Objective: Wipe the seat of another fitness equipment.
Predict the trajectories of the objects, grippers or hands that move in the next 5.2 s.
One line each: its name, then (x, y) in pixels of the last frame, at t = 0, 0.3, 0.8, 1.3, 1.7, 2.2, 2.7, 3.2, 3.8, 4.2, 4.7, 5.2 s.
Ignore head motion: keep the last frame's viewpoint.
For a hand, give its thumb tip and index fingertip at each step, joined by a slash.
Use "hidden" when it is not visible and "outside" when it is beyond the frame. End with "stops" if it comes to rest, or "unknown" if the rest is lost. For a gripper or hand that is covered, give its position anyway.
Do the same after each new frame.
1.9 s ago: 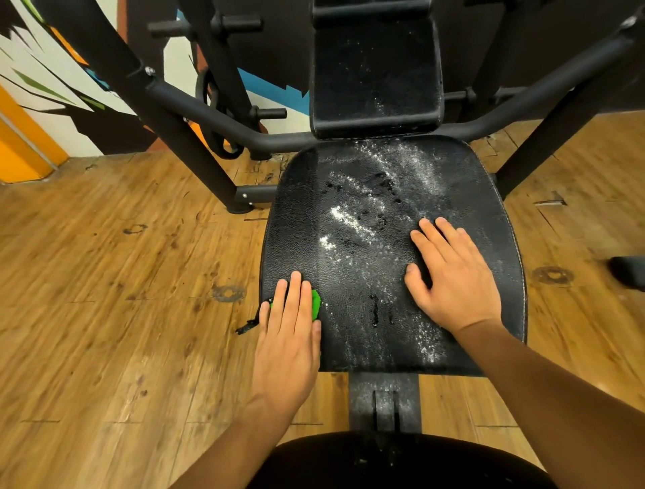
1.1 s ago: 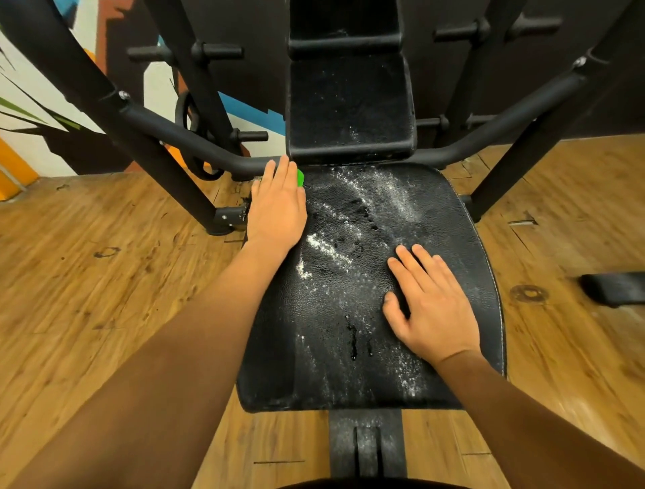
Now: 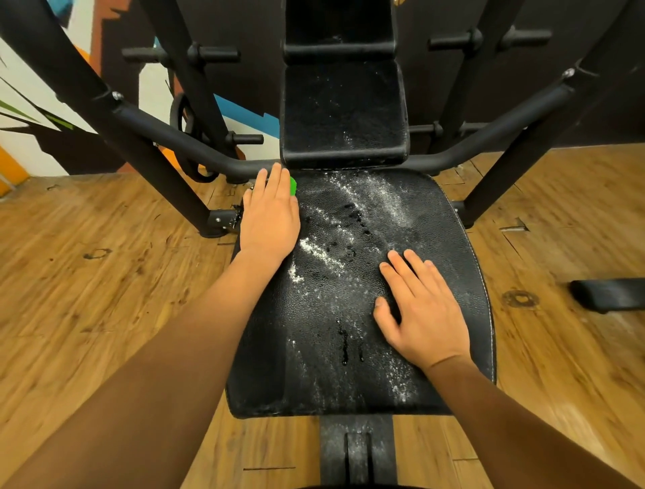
green cleaning pad with black strap: (279, 188) (275, 228) (278, 202) (275, 252) (277, 224) (275, 234) (276, 257) (273, 250) (274, 304) (276, 266) (280, 331) (280, 291)
left hand: (290, 198)/(282, 170) (285, 239)/(278, 209) (289, 214)/(279, 185) (286, 262)/(275, 229) (288, 235)/(278, 206) (287, 245)/(274, 215) (288, 268)/(275, 237) (284, 261)/(271, 230) (286, 318)/(275, 282) (288, 278)/(275, 246) (294, 349)/(282, 308) (293, 305)/(281, 267)

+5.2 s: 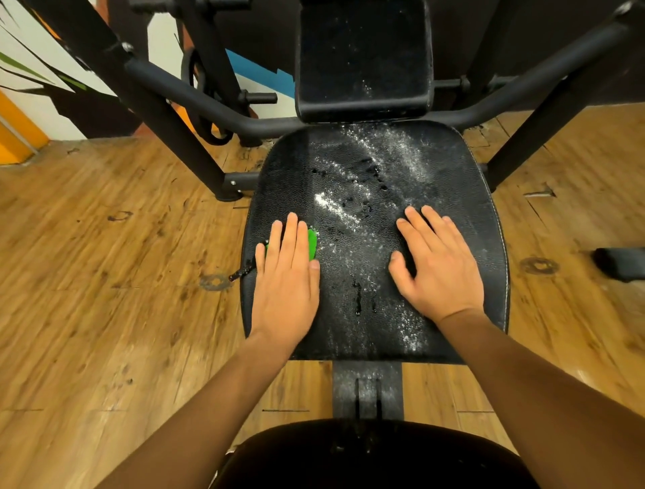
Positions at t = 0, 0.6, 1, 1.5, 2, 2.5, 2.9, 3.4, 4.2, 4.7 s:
green cleaning pad with black strap: (296, 244) (304, 233) (303, 136) (302, 159) (304, 149) (306, 148) (303, 185) (307, 154) (305, 194) (304, 185)
left hand: (309, 258)/(297, 222) (315, 246)/(306, 209) (314, 146)/(304, 118) (313, 169)/(304, 139) (316, 159)/(307, 128) (317, 155)/(311, 130) (314, 194)/(310, 167) (318, 162)/(311, 135) (316, 205)/(307, 174) (316, 197)/(306, 166)

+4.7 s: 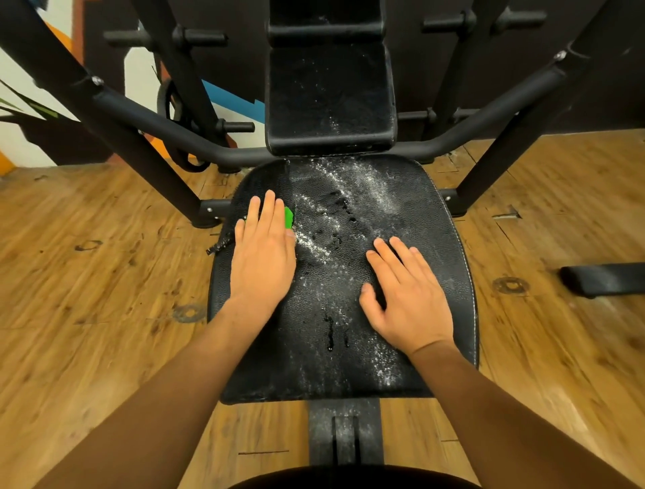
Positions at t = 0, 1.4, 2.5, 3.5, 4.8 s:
green cleaning pad with black strap: (273, 218) (277, 274) (274, 289) (280, 313) (285, 172)
left hand: (285, 229)/(276, 199) (287, 285)/(284, 255) (283, 299)/(281, 267) (293, 328)/(283, 288) (295, 181)/(291, 155)

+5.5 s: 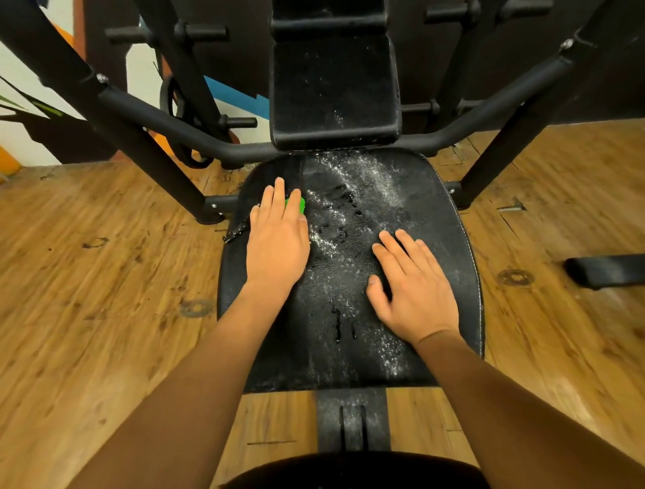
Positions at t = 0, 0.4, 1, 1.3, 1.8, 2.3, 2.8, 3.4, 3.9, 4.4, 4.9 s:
green cleaning pad with black strap: (286, 207) (292, 181) (290, 223) (289, 212) (290, 186) (285, 221) (288, 206) (290, 216) (288, 256) (291, 232) (289, 293)
left hand: (296, 214)/(292, 188) (302, 190)/(295, 163) (301, 234)/(293, 203) (300, 224)/(294, 194) (300, 196)/(294, 168) (296, 231)/(290, 201) (300, 217)/(293, 187) (301, 228)/(294, 198) (300, 268)/(292, 234) (302, 245)/(295, 214) (300, 305)/(298, 269)

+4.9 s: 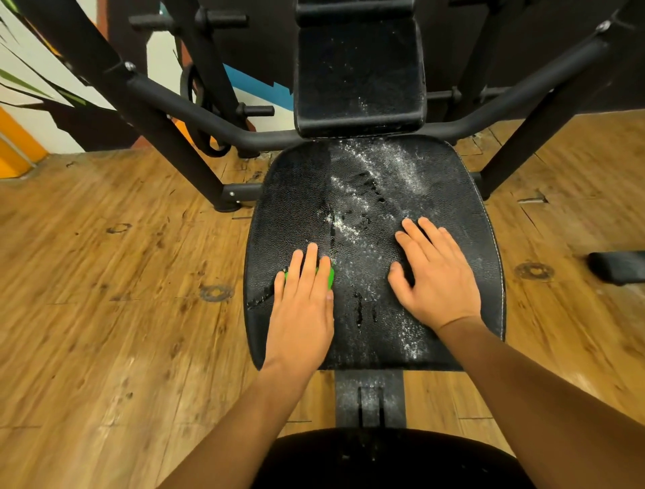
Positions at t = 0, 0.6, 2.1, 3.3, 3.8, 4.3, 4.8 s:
green cleaning pad with black strap: (312, 277) (319, 218) (325, 160) (322, 226) (323, 220) (323, 236) (326, 251)
left hand: (323, 289)/(321, 255) (330, 232)/(323, 202) (337, 169)/(331, 143) (334, 235)/(327, 204) (335, 232)/(328, 202) (336, 247)/(327, 215) (340, 264)/(334, 230)

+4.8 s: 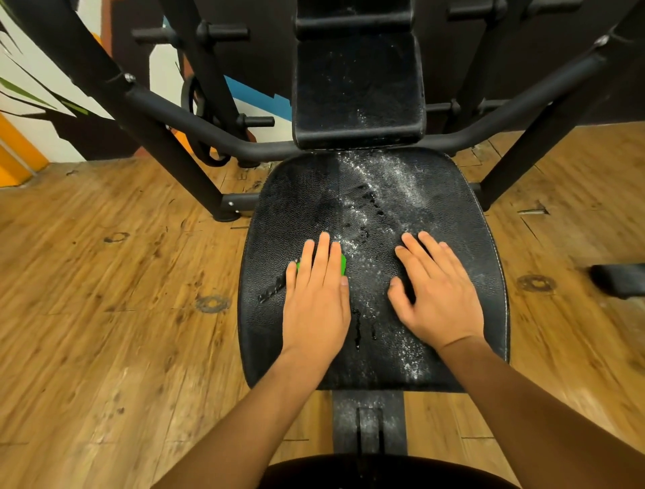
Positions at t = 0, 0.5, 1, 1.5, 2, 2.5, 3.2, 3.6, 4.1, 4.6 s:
green cleaning pad with black strap: (324, 265) (326, 261) (324, 293) (333, 170) (330, 209) (333, 190) (329, 207) (331, 190) (333, 221) (332, 209)
left hand: (338, 279)/(332, 244) (343, 273)/(334, 234) (338, 311)/(332, 271) (343, 181)/(334, 154) (341, 219)/(334, 190) (345, 200)/(337, 171) (340, 217)/(331, 186) (344, 201)/(333, 172) (346, 232)/(336, 199) (345, 221)/(335, 191)

